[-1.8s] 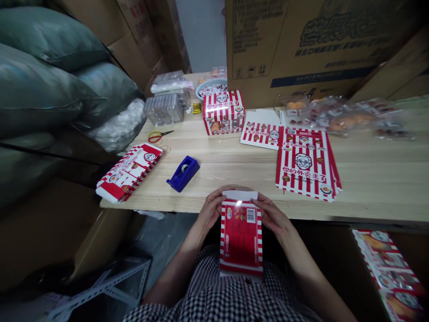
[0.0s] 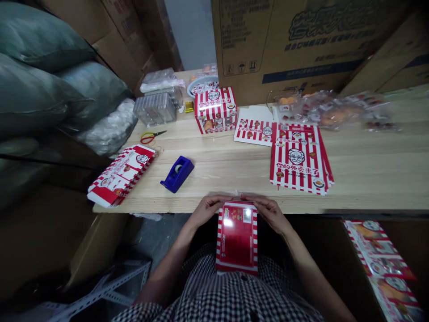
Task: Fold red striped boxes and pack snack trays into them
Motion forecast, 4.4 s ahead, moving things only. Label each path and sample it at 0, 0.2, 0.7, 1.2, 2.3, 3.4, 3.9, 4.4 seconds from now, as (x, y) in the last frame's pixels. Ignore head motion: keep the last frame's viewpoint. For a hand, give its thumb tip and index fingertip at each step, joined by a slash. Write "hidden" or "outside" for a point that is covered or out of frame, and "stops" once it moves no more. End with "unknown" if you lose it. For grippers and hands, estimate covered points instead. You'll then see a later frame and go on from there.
red striped box with barcode: (237, 236) (239, 237) (241, 233) (240, 233) (229, 225) (226, 229) (219, 217) (218, 188)
left hand: (225, 202)/(232, 199) (229, 198)/(235, 200) (237, 197)/(240, 198) (236, 197)/(238, 200) (213, 203)/(219, 196) (162, 180)/(165, 184) (161, 190)/(161, 194) (214, 197)/(205, 175)
right hand: (256, 204)/(248, 199) (254, 202)/(251, 205) (251, 199)/(243, 196) (250, 198)/(243, 197) (246, 211)/(237, 204) (237, 209)/(234, 200) (235, 197)/(234, 191) (233, 201)/(222, 195)

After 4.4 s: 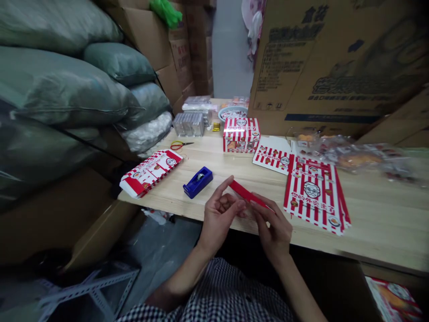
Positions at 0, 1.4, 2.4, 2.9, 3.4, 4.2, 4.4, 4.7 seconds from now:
gold snack packet: (216, 127) (216, 127) (216, 127) (221, 139) (231, 165) (230, 194) (230, 190) (229, 184)
left hand: (245, 202)/(237, 184) (242, 192)/(244, 192) (218, 129)/(215, 129) unknown
right hand: (256, 213)/(250, 204) (274, 202)/(273, 198) unknown

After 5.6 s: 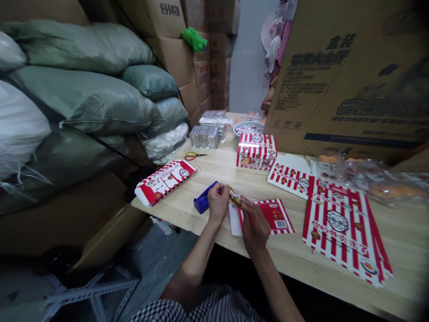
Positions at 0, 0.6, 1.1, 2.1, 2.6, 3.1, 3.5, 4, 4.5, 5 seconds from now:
gold snack packet: (235, 199) (239, 198) (245, 199) (255, 213) (241, 218) (243, 223) (246, 218) (253, 212) (252, 224) (248, 224)
left hand: (229, 186)/(230, 192) (233, 182)/(232, 186) (230, 186)/(227, 186) (244, 220)/(246, 227) (223, 200)/(221, 206) (228, 203)/(228, 213) (236, 216)/(239, 223) (239, 225)/(234, 207) (251, 218)/(254, 219) (244, 217)/(245, 220)
right hand: (245, 211)/(240, 205) (252, 212)/(249, 206) (263, 201)/(261, 199) (265, 191)/(255, 204) (257, 204)/(251, 203) (246, 203)/(245, 205) (245, 198)/(245, 201) (260, 193)/(258, 198) (260, 206)/(254, 209) (256, 207)/(251, 211)

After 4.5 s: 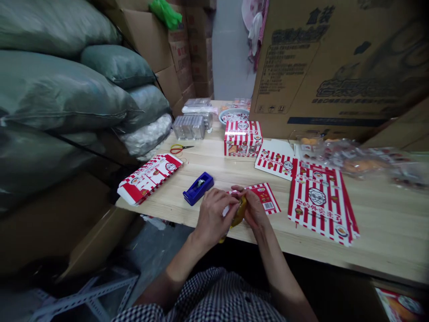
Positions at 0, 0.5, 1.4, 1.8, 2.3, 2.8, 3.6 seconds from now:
gold snack packet: (239, 210) (236, 210) (233, 207) (236, 203) (235, 202) (234, 207) (231, 209)
left hand: (238, 205)/(241, 205) (232, 204)/(233, 207) (225, 207)/(227, 210) (233, 212)/(232, 208) (233, 208)/(235, 211) (228, 204)/(232, 204) (228, 207)/(232, 206)
right hand: (247, 192)/(242, 196) (243, 193)/(238, 197) (240, 195)/(234, 198) (244, 192)/(239, 195) (239, 194)/(236, 195) (242, 196)/(239, 196) (237, 199)/(234, 201)

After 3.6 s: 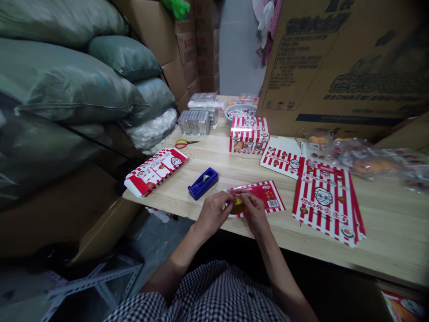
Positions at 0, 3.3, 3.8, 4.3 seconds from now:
left hand: (233, 203)/(237, 201) (251, 102)/(250, 102) (253, 237)/(242, 218) unknown

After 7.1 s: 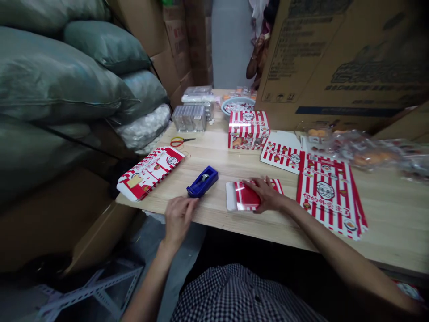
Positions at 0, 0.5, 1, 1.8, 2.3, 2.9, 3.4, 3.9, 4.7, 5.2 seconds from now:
red striped box with barcode: (255, 195) (269, 214) (268, 204) (264, 206) (266, 204) (266, 204) (266, 204) (266, 204) (265, 205) (264, 230)
clear plastic snack tray: (365, 154) (365, 154) (365, 154) (365, 154) (365, 154) (365, 154) (366, 147) (359, 161) (186, 212) (202, 235)
left hand: (194, 202)/(196, 200) (226, 193)/(228, 193) (240, 194)/(241, 185) (241, 192)/(244, 187) (304, 192)/(294, 177) (320, 198)/(310, 177) unknown
right hand: (258, 214)/(245, 181) (271, 237)/(280, 194) (293, 189)/(295, 174) (333, 188)/(360, 192) (349, 205)/(370, 209) (365, 189)/(373, 189) (398, 151)/(393, 153) (412, 184)/(417, 189) (255, 224)/(253, 186) (264, 250)/(243, 211)

